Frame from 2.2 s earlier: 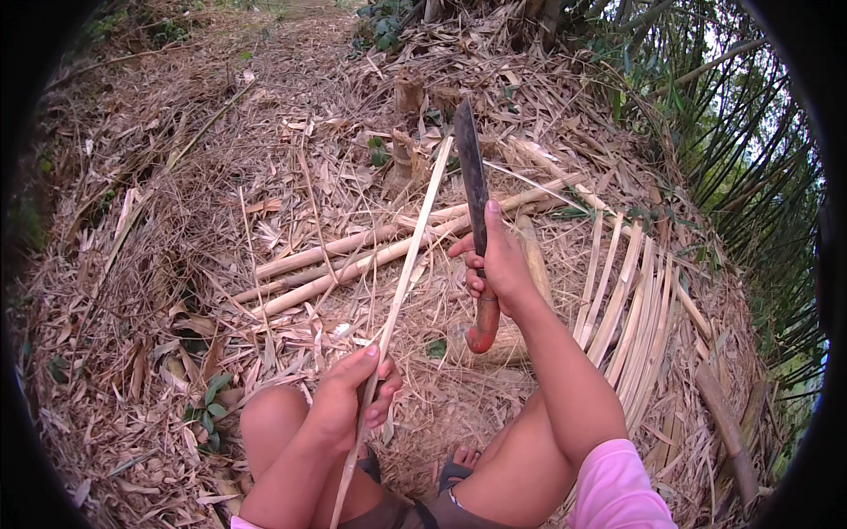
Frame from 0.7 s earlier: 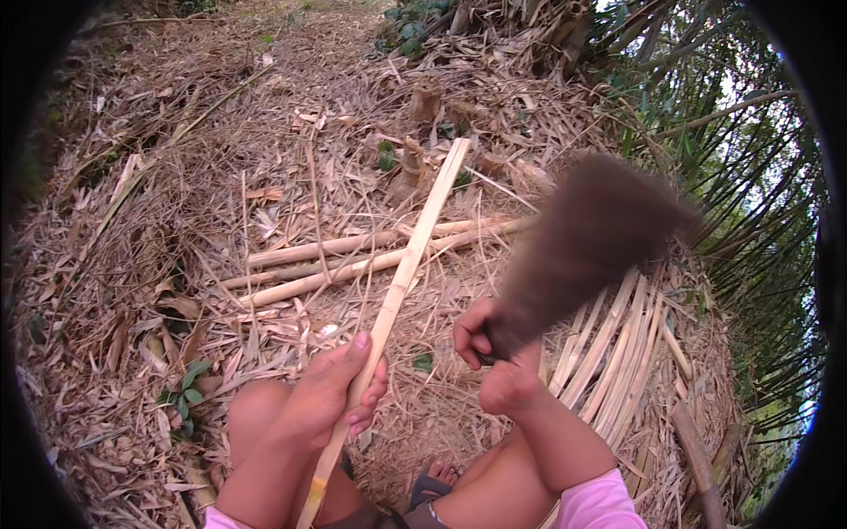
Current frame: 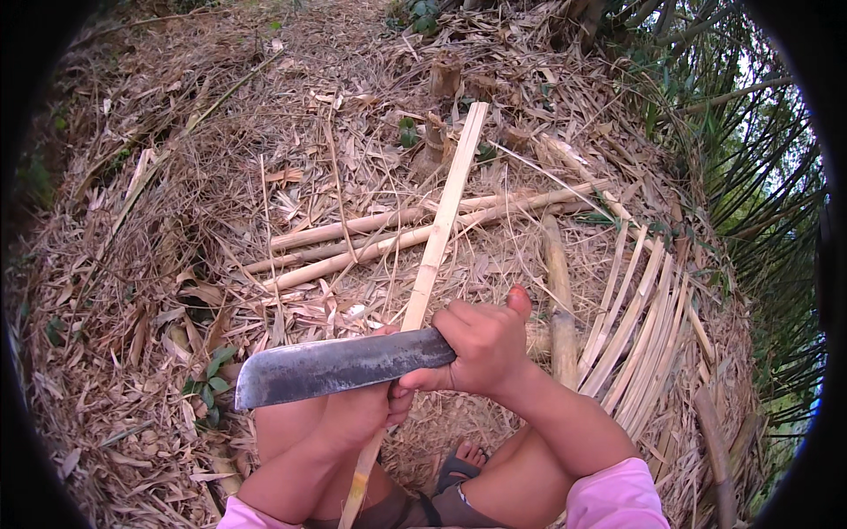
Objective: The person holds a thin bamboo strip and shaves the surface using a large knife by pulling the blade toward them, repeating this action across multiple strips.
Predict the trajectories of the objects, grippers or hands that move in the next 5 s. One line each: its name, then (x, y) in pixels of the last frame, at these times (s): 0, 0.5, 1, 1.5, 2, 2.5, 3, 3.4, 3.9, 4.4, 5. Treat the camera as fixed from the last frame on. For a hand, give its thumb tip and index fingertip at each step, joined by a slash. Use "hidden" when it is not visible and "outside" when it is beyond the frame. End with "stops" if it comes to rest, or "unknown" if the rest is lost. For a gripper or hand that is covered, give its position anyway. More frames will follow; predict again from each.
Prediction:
large knife with red handle: (404, 353) (417, 328) (489, 215) (532, 190) (565, 163) (547, 157) (590, 179) (662, 196) (736, 227) (579, 191) (543, 221)
flat bamboo strip: (418, 302) (428, 292) (434, 315) (446, 309) (452, 313) (447, 314) (427, 315) (392, 308) (254, 296) (379, 265) (460, 323)
thin bamboo sliver: hidden hidden hidden hidden hidden (499, 217) (495, 240) (515, 267) (560, 261) hidden hidden
left hand: (394, 338)/(409, 354) (403, 345)/(420, 369) (411, 356)/(424, 381) (422, 359)/(433, 380) (432, 360)/(445, 372) (428, 358)/(443, 371) (412, 344)/(427, 361) (388, 311)/(403, 331) (260, 212)/(275, 232) (389, 206)/(406, 231) (425, 326)/(439, 354)
right hand: (398, 379)/(456, 337) (417, 343)/(472, 311) (480, 247)/(500, 254) (534, 190)/(526, 229) (532, 170)/(528, 149) (532, 175)/(528, 157) (549, 175)/(552, 170) (605, 180)/(608, 170) (700, 182)/(694, 175) (552, 178)/(540, 191) (512, 204)/(510, 217)

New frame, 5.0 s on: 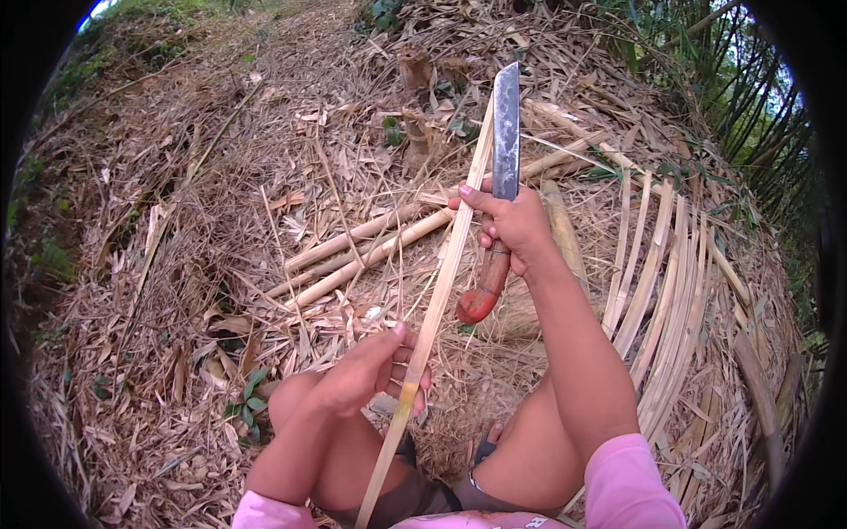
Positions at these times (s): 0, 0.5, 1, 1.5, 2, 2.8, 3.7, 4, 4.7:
large knife with red handle: (504, 192) (388, 301) (390, 281) (424, 227) (441, 197) (474, 163) (513, 158) (390, 308) (388, 305)
flat bamboo strip: (435, 311) (391, 275) (377, 298) (391, 297) (403, 304) (411, 296) (426, 276) (386, 274) (388, 280)
left hand: (401, 320)/(424, 344) (379, 317)/(391, 320) (371, 327)/(390, 326) (376, 340)/(397, 339) (382, 355)/(397, 360) (378, 372)/(398, 370) (396, 354)/(411, 363) (373, 341)/(385, 354) (375, 350)/(386, 365)
right hand: (465, 182)/(470, 196) (383, 315)/(431, 299) (391, 303)/(439, 287) (420, 255)/(461, 255) (443, 232)/(483, 242) (473, 199)/(501, 216) (508, 186)/(507, 216) (391, 328)/(435, 294) (391, 329)/(435, 295)

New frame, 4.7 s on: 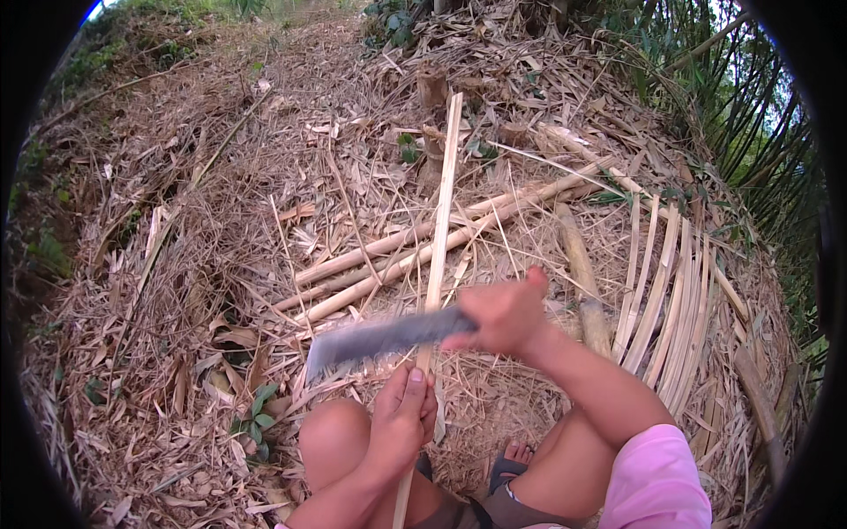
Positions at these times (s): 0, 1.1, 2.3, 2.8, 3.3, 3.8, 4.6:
large knife with red handle: (430, 327) (496, 241) (546, 202) (460, 272) (434, 327) (506, 205) (573, 211)
flat bamboo strip: (433, 302) (470, 316) (459, 299) (452, 302) (424, 297) (465, 317) (496, 325)
left hand: (419, 371)/(429, 386) (446, 402)/(455, 419) (439, 370)/(448, 385) (436, 374)/(441, 398) (412, 361)/(419, 388) (441, 389)/(442, 417) (456, 400)/(458, 428)
right hand: (437, 350)/(475, 317) (505, 243)/(518, 244) (549, 197)/(544, 233) (468, 290)/(497, 276) (437, 333)/(472, 300) (506, 221)/(521, 242) (591, 175)/(544, 196)

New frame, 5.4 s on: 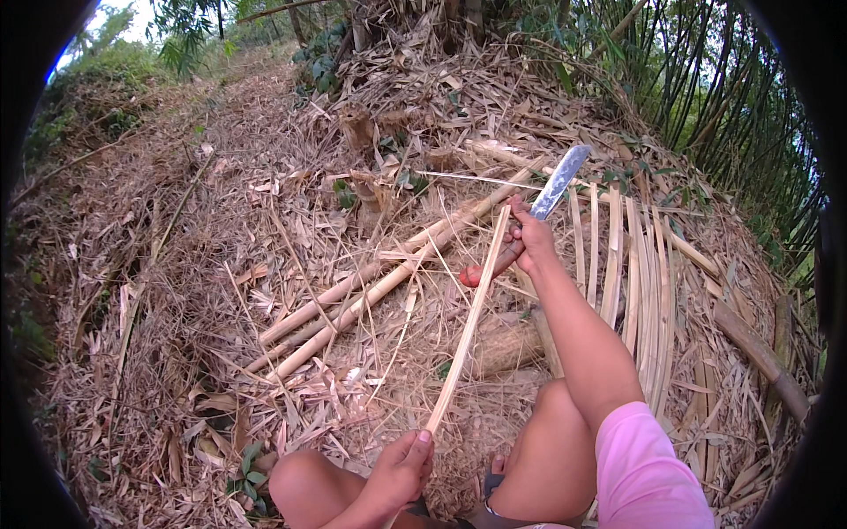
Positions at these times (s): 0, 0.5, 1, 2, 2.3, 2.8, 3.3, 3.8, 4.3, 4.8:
large knife with red handle: (537, 216) (523, 229) (449, 264) (442, 238) (367, 377) (360, 381) (365, 383) (368, 386) (407, 290) (420, 259)
flat bamboo strip: (458, 360) (435, 350) (402, 368) (386, 366) (364, 357) (363, 357) (358, 355) (360, 361) (373, 368) (385, 368)
left hand: (428, 433)/(431, 457) (422, 426)/(421, 448) (398, 407)/(409, 433) (370, 409)/(407, 422) (357, 405)/(378, 410) (360, 410)/(371, 415) (360, 412)/(379, 415) (358, 416)/(378, 407) (370, 416)/(392, 411) (383, 424)/(404, 422)
right hand: (517, 196)/(511, 204) (510, 200)/(502, 214) (415, 256)/(418, 262) (435, 241)/(430, 261) (359, 385)/(401, 372) (362, 401)/(398, 373) (370, 401)/(403, 362) (375, 388)/(413, 356) (399, 324)/(431, 308) (415, 277)/(447, 279)

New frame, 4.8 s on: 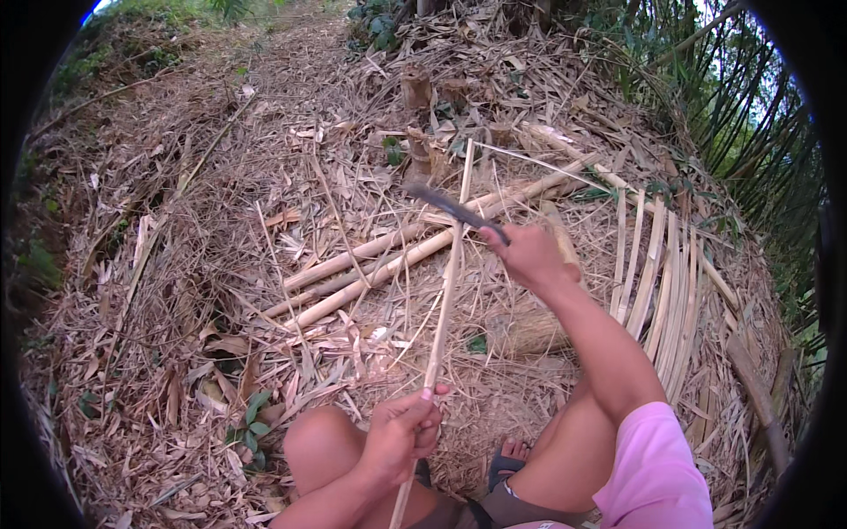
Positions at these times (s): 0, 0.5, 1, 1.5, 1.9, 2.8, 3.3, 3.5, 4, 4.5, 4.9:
large knife with red handle: (484, 226) (475, 226) (515, 212) (501, 216) (436, 292) (441, 301) (410, 363) (432, 327) (472, 262) (418, 300) (476, 226)
flat bamboo strip: (441, 331) (449, 318) (465, 322) (453, 306) (432, 318) (419, 325) (409, 323) (418, 311) (436, 329) (411, 342) (414, 346)
left hand: (430, 390)/(449, 390) (429, 405)/(445, 405) (425, 432)/(436, 436) (420, 403)/(441, 416) (415, 388)/(428, 414) (411, 381)/(421, 404) (403, 383)/(414, 405) (411, 381)/(421, 405) (418, 389)/(426, 413) (405, 387)/(413, 412) (396, 447)/(406, 467)
right hand: (479, 242)/(505, 251) (486, 234)/(505, 241) (521, 209)/(533, 233) (498, 216)/(513, 244) (434, 316)/(464, 299) (436, 330)/(474, 308) (414, 375)/(450, 342) (432, 340)/(468, 311) (454, 287)/(481, 282) (423, 310)/(453, 294) (479, 230)/(498, 264)

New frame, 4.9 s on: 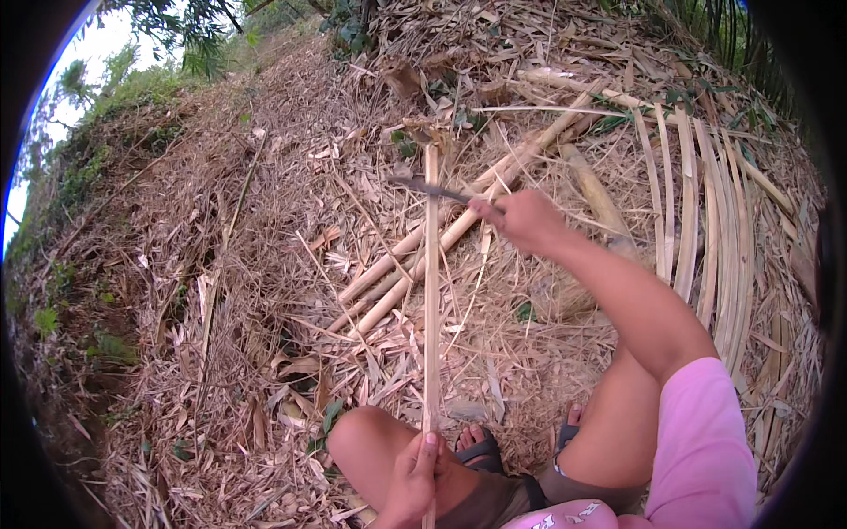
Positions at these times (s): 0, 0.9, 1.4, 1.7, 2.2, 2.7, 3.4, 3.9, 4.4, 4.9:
large knife with red handle: (470, 201) (435, 257) (434, 321) (442, 294) (449, 280) (441, 328) (449, 236) (446, 294) (517, 142) (511, 217)
flat bamboo strip: (431, 337) (428, 331) (429, 353) (429, 350) (435, 357) (432, 364) (440, 367) (443, 362) (442, 354) (442, 344)
left hand: (427, 436)/(440, 455) (410, 338)/(446, 363) (430, 369)/(451, 379) (436, 367)/(455, 383) (437, 375)/(455, 395) (438, 382)/(454, 400) (440, 395)/(455, 412) (446, 395)/(461, 411) (445, 396)/(461, 413) (444, 383)/(459, 404)
right hand: (471, 205)/(509, 231) (416, 294)/(459, 302) (432, 349)/(468, 299) (448, 316)/(478, 263) (448, 320)/(488, 275) (444, 314)/(485, 285) (448, 265)/(489, 238) (439, 262)/(478, 244) (514, 153)/(548, 177) (506, 161)/(498, 214)

